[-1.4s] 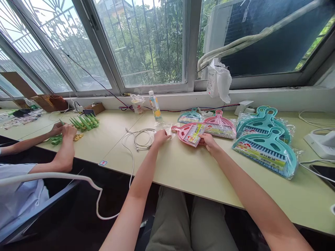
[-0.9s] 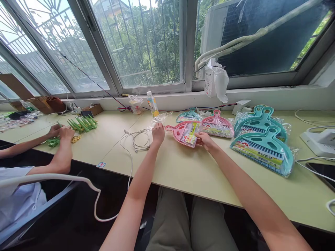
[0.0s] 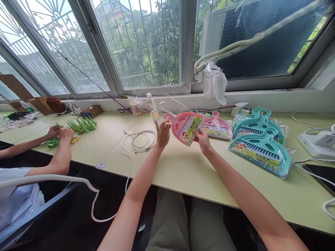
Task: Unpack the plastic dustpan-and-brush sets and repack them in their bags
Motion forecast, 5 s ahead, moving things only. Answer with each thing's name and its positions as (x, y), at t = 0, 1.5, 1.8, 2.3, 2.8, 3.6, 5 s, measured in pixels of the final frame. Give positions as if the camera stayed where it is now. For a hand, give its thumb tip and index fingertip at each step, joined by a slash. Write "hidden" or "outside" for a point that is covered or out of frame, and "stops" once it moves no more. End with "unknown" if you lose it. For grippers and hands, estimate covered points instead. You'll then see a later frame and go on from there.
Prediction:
pink dustpan and brush set: (186, 128) (192, 125) (189, 127) (189, 128) (179, 135) (186, 128) (189, 125)
clear plastic bag: (170, 112) (183, 118) (183, 122) (187, 124) (178, 133) (185, 126) (190, 125)
left hand: (168, 126)/(172, 127) (178, 126)/(168, 120) (182, 134)/(182, 129) (183, 139)/(187, 139) (179, 132)/(181, 126) (183, 136)/(187, 129) (186, 134)/(185, 131)
right hand: (192, 129)/(192, 130) (196, 129)/(196, 129) (193, 131)/(193, 131) (192, 133)/(193, 133) (182, 137)/(183, 136) (188, 134)/(189, 134) (193, 131)/(191, 134)

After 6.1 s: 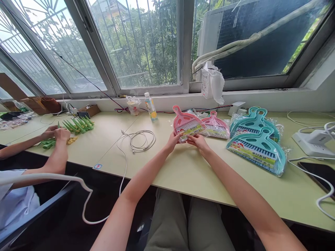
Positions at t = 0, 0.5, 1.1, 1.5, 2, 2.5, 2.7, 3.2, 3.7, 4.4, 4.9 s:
pink dustpan and brush set: (187, 123) (188, 124) (181, 122) (181, 128) (183, 128) (183, 127) (184, 129) (189, 125) (187, 124) (186, 124) (183, 122)
clear plastic bag: (188, 124) (189, 125) (182, 124) (182, 128) (184, 128) (183, 129) (184, 129) (189, 126) (187, 126) (186, 126) (183, 123)
left hand: (185, 132)/(184, 130) (186, 134)/(184, 130) (177, 129)/(175, 126) (174, 133)/(176, 132) (179, 140)/(180, 135) (177, 141)/(179, 132) (178, 140)/(179, 131) (183, 136)/(182, 131) (178, 128)/(179, 133) (176, 126)/(174, 134) (173, 126)/(173, 130)
right hand: (186, 136)/(188, 135) (187, 135)/(188, 136) (198, 130)/(194, 130) (195, 131)/(194, 132) (199, 129)/(196, 129) unknown

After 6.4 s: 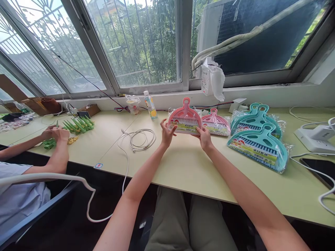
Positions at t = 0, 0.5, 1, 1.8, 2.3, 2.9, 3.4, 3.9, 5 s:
pink dustpan and brush set: (185, 119) (183, 121) (184, 122) (183, 126) (208, 121) (214, 122) (211, 123) stops
clear plastic bag: (185, 121) (183, 122) (184, 123) (183, 127) (208, 123) (214, 123) (211, 125) stops
large bagged teal dustpan set: (259, 148) (259, 148) (259, 148) (259, 148) (259, 148) (259, 148) (259, 148) (259, 148) (253, 153)
left hand: (177, 125)/(168, 119) (177, 127)/(174, 127) (180, 129)/(174, 129) (172, 124)/(174, 131) (162, 123)/(169, 126) (171, 124)/(177, 131) (176, 128)/(179, 134) (178, 130)/(180, 135) (178, 130)/(180, 136)
right hand: (195, 126)/(195, 126) (190, 128)/(192, 125) (188, 130)/(191, 127) (193, 128)/(192, 130) (219, 123)/(218, 125) (226, 126)/(229, 128) (221, 126)/(221, 122) (203, 133)/(202, 130) (250, 126)/(254, 128)

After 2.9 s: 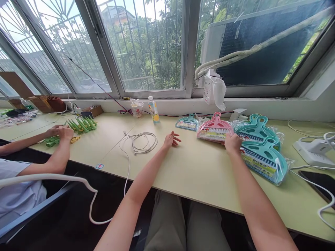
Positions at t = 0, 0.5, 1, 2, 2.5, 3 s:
large bagged teal dustpan set: (262, 160) (262, 160) (262, 160) (253, 162) (252, 163) hidden
left hand: (173, 129)/(179, 136) (178, 133)/(181, 139) (180, 135)/(182, 141) (180, 136)/(182, 141) (180, 138)/(182, 142) (180, 139)/(182, 142)
right hand: (227, 134)/(229, 136) (223, 134)/(223, 130) (204, 140)/(203, 137) (251, 135)/(254, 138) (266, 152)/(269, 150) unknown

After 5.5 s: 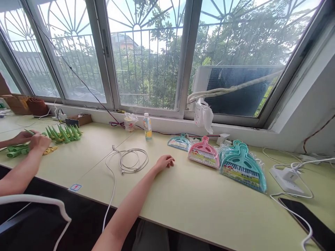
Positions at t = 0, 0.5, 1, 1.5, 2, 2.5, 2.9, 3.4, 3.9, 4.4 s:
small teal dustpan: (180, 142) (180, 142) (180, 142) (180, 143) (166, 151) (168, 163) (174, 159) (170, 152) (172, 149) (174, 150)
small teal brush: (179, 143) (179, 143) (179, 143) (180, 143) (166, 151) (168, 163) (174, 160) (170, 153) (173, 149) (174, 151)
colorful label card: (178, 146) (178, 146) (178, 146) (170, 152) (161, 158) (164, 171) (169, 167) (171, 159) (173, 156) (174, 159)
clear plastic bag: (180, 143) (180, 143) (180, 143) (181, 144) (166, 152) (168, 164) (174, 161) (171, 154) (173, 150) (175, 152)
left hand: (174, 160)/(174, 163) (174, 159)/(175, 163) (166, 153)/(168, 156) (156, 149)/(160, 152) (152, 148)/(155, 148) (163, 155)/(160, 153) (166, 153)/(167, 154) (160, 146)/(162, 146) (158, 142)/(164, 144) (159, 144)/(168, 146)

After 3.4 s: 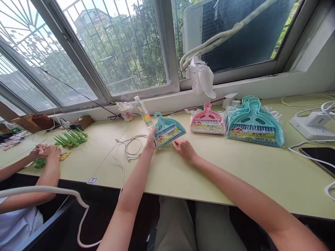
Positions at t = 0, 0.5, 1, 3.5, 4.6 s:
small teal dustpan: (168, 130) (167, 126) (170, 127) (170, 135) (161, 129)
colorful label card: (170, 137) (170, 133) (172, 137) (174, 135) (203, 157)
clear plastic bag: (169, 132) (168, 128) (171, 130) (139, 136) (135, 135)
left hand: (156, 127)/(160, 127) (153, 124)/(160, 124) (154, 125)/(164, 125) (128, 130)/(112, 135) (152, 123)/(155, 125)
right hand: (173, 143)/(172, 147) (180, 132)/(181, 132) (178, 135)/(184, 132) (178, 134)/(180, 135) (200, 140)/(198, 133)

